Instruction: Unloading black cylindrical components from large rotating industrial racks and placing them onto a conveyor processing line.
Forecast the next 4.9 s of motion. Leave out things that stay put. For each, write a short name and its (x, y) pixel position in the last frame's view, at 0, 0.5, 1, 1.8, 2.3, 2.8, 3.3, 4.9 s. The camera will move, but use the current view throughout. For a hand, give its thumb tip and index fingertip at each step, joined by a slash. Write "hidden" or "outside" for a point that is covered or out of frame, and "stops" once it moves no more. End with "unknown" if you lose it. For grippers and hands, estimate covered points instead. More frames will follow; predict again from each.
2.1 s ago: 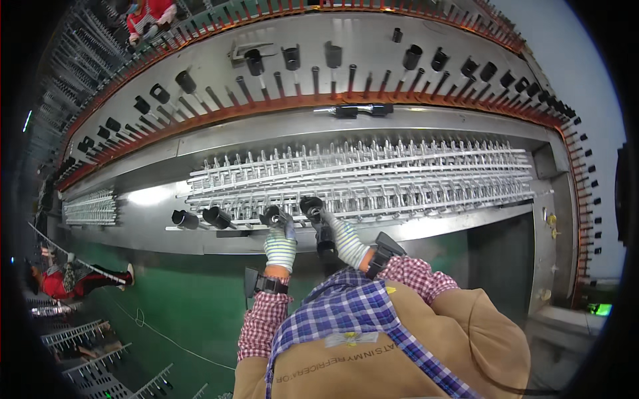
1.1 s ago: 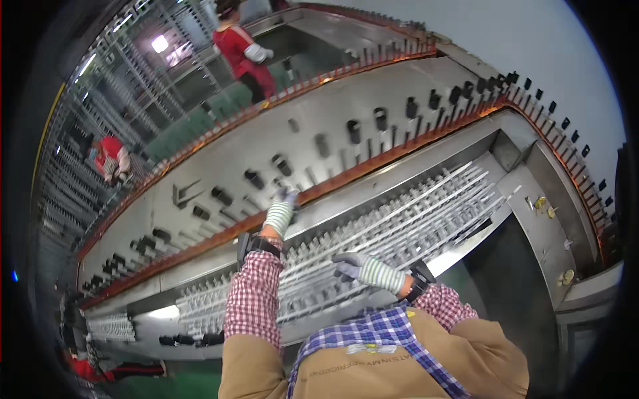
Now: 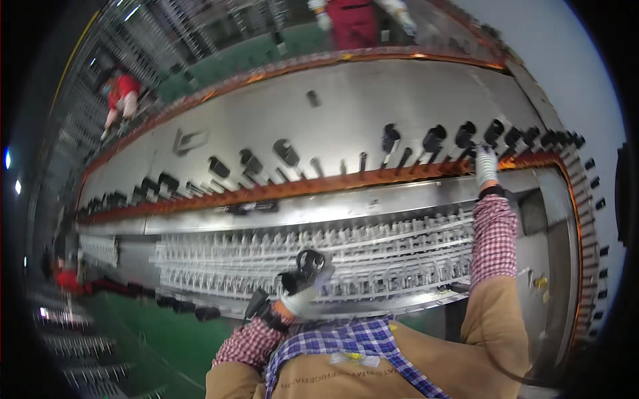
black cylindrical component: (310, 262) (235, 321) (256, 304) (253, 328) stops
black cylindrical component: (292, 282) (251, 335) (271, 315) (295, 298) (248, 246) stops
black cylindrical component: (493, 132) (391, 285) (375, 304) (340, 301) (304, 284) stops
black cylindrical component: hidden hidden hidden hidden hidden (455, 170) (481, 152) (366, 301)
black cylindrical component: hidden hidden hidden hidden hidden (495, 148) (500, 143) (334, 291)
left hand: (315, 256)/(323, 250) (264, 317)/(265, 316) (279, 310)/(272, 302) (305, 324)/(299, 312) (457, 230)/(454, 216) (487, 172)/(479, 170) (504, 165)/(501, 163) (377, 300)/(376, 293)
right hand: (484, 149)/(485, 146) (369, 293)/(368, 297) (347, 318)/(349, 318) (340, 325)/(347, 312) (480, 264)/(471, 255) (510, 250)/(500, 247) (541, 218)/(534, 216) (412, 299)/(411, 293)

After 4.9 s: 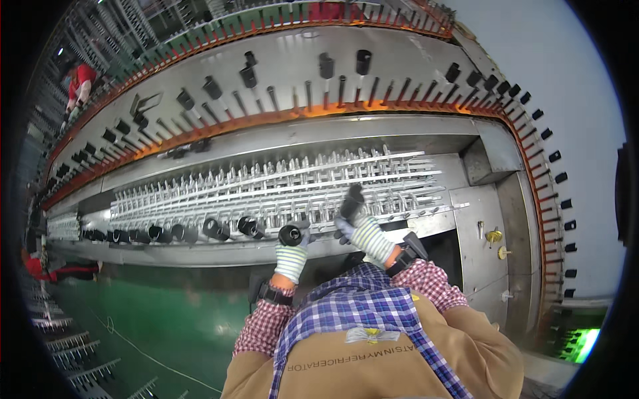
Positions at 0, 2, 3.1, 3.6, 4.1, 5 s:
long metal peg rack: (270, 237) (235, 229) (261, 212) (221, 209) (221, 224) (62, 314)
black cylindrical component: (120, 236) hidden hidden (93, 219) hidden hidden
black cylindrical component: (139, 236) (139, 236) (139, 236) (94, 247) hidden hidden
black cylindrical component: (160, 234) (160, 234) (160, 234) (127, 218) hidden hidden
black cylindrical component: (185, 233) (185, 233) (185, 233) (154, 214) (131, 282) hidden
black cylindrical component: (216, 229) (216, 229) (216, 229) (184, 218) (128, 271) hidden
black cylindrical component: (291, 235) (254, 210) (254, 210) (286, 207) (168, 146) hidden
black cylindrical component: (251, 227) (251, 227) (251, 227) (225, 218) (130, 237) hidden
black cylindrical component: (351, 202) (293, 216) (293, 216) (335, 212) (203, 54) hidden
black cylindrical component: hidden (388, 187) (331, 216) (381, 218) hidden hidden
black cylindrical component: hidden (385, 214) (368, 222) (415, 230) hidden hidden
left hand: (304, 235)/(302, 227) (262, 214)/(259, 214) (272, 226)/(267, 214) (176, 212)/(185, 204) (180, 259)/(179, 256) (172, 380)/(175, 371)
right hand: (340, 224)/(340, 220) (386, 203)/(375, 203) (358, 235)/(361, 233) (392, 230)/(399, 223) (297, 150)/(318, 116) (87, 350)/(87, 346)

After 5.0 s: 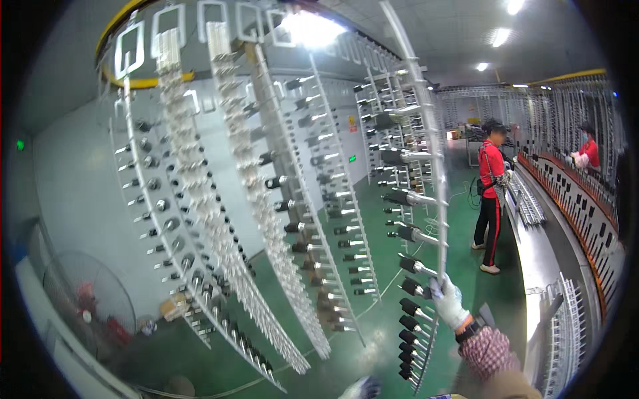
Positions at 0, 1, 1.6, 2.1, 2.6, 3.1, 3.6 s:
long metal peg rack: (442, 219) (336, 175) hidden hidden hidden hidden hidden
long metal peg rack: hidden hidden hidden hidden (549, 333) (550, 361) (549, 319)
left hand: (367, 376)/(378, 382) (345, 351)/(354, 354) (443, 331)/(444, 336) (550, 262)/(549, 266) (558, 238)/(558, 240) (534, 241)/(534, 244) (547, 243)/(547, 247)
right hand: (434, 282)/(435, 279) (340, 189)/(342, 186) (511, 338)/(511, 338) (537, 348)/(534, 353) (564, 350)/(555, 359) (556, 374)/(556, 366) unknown

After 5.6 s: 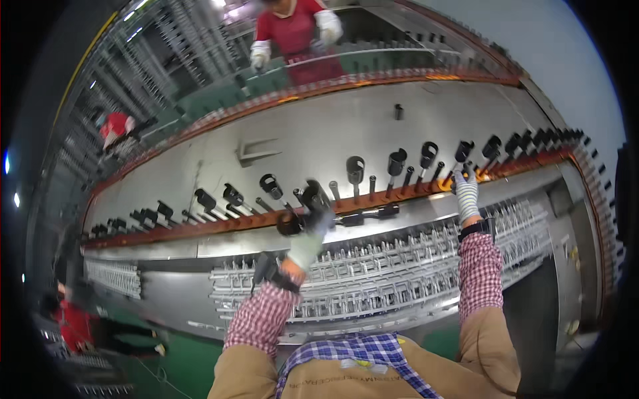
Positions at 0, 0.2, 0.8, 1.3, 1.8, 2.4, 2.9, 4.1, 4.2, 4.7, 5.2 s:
black cylindrical component: (316, 196) (300, 280) (198, 320) (211, 305) stops
black cylindrical component: (290, 223) (279, 302) (199, 339) (213, 325) (221, 345) (236, 308) stops
black cylindrical component: (464, 151) (453, 148) (309, 319) (300, 310) (276, 310) (260, 318) stops
black cylindrical component: hidden hidden hidden hidden hidden hidden hidden (390, 287) (318, 326) (286, 311) (299, 304)
black cylindrical component: hidden hidden hidden hidden hidden hidden (377, 162) (408, 301) (337, 344) (305, 329) (335, 332)
black cylindrical component: hidden hidden hidden hidden hidden hidden hidden hidden hidden (486, 148) (435, 265)
left hand: (311, 221)/(315, 206) (314, 288)/(315, 281) (217, 322)/(218, 320) (228, 314)/(229, 314) (244, 333)/(242, 322) (260, 343)/(258, 334) (376, 181)/(371, 179) (394, 300)/(395, 294) (338, 319)/(338, 319) (304, 321)/(302, 326) (350, 319)/(348, 312)
right hand: (456, 171)/(458, 166) (445, 159)/(445, 164) (300, 325)/(302, 324) (291, 316)/(293, 316) (272, 323)/(278, 322) (277, 332)/(276, 319) (442, 266)/(433, 262) (525, 160)/(526, 165) (520, 153)/(518, 155) (494, 155)/(493, 155) (412, 288)/(414, 290)

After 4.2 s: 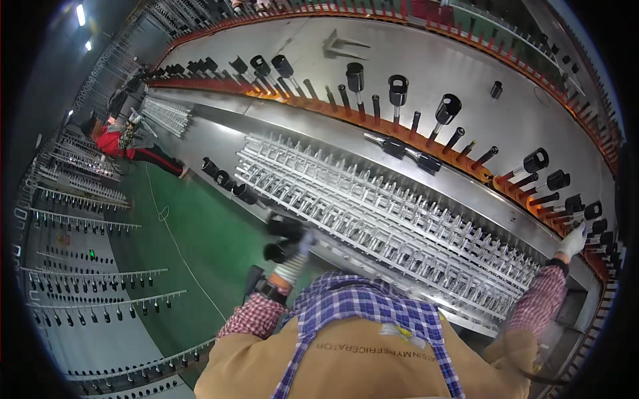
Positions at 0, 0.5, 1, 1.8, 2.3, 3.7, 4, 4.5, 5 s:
long metal peg rack: (349, 265) (349, 265) (349, 265) (349, 265) (394, 277) (394, 267) (396, 272) (428, 285) (444, 295)
black cylindrical component: (285, 227) (277, 202) (285, 200) stops
black cylindrical component: (279, 251) (281, 225) (295, 240) (306, 213) hidden (329, 204) stops
black cylindrical component: hidden (556, 180) (425, 245) (337, 248) (362, 257) stops
black cylindrical component: hidden hidden hidden hidden hidden (391, 280) (428, 298) (429, 288) (429, 288)
left hand: (313, 234)/(314, 235) (291, 221)/(287, 224) (323, 241)/(326, 234) (321, 227)/(319, 221) (319, 225)/(308, 212) (373, 233)/(360, 225) (372, 232)/(361, 229) (353, 228)/(345, 228) (366, 259)/(355, 250)
right hand: (581, 216)/(579, 217) (559, 193)/(559, 193) (393, 252)/(395, 256) (353, 268)/(357, 249) (545, 200)/(549, 203) (409, 249)/(397, 248) (412, 272)/(409, 265) (462, 279)/(460, 266) (576, 220)/(574, 224)

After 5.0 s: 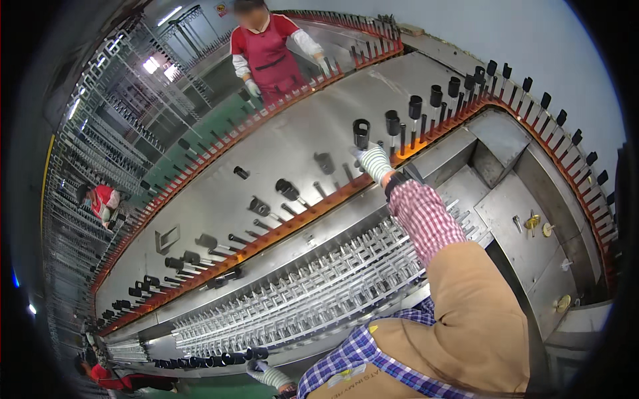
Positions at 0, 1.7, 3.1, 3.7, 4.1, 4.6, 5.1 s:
long metal peg rack: (315, 337) (288, 328) (354, 303) (335, 327) (318, 324) (327, 319) (351, 328)
black cylindrical component: hidden (295, 310) hidden hidden (289, 325) stops
black cylindrical component: (361, 133) (310, 330) hidden hidden (323, 315) stops
black cylindrical component: hidden hidden hidden (472, 89) (375, 264) (367, 284) (344, 301)
black cylindrical component: hidden hidden (453, 120) (470, 113) (399, 288) (386, 310) (394, 293)
left hand: (258, 361)/(247, 361) (287, 315)/(284, 321) (305, 331)/(293, 330) (309, 330)/(304, 325) (325, 319)/(315, 316) (328, 311)/(316, 306) (323, 318)/(321, 316)
right hand: (358, 152)/(366, 153) (306, 313)/(301, 313) (440, 113)/(436, 116) (456, 106)/(453, 109) (386, 288)/(377, 293) (386, 312)/(378, 296) (412, 310)/(401, 295)

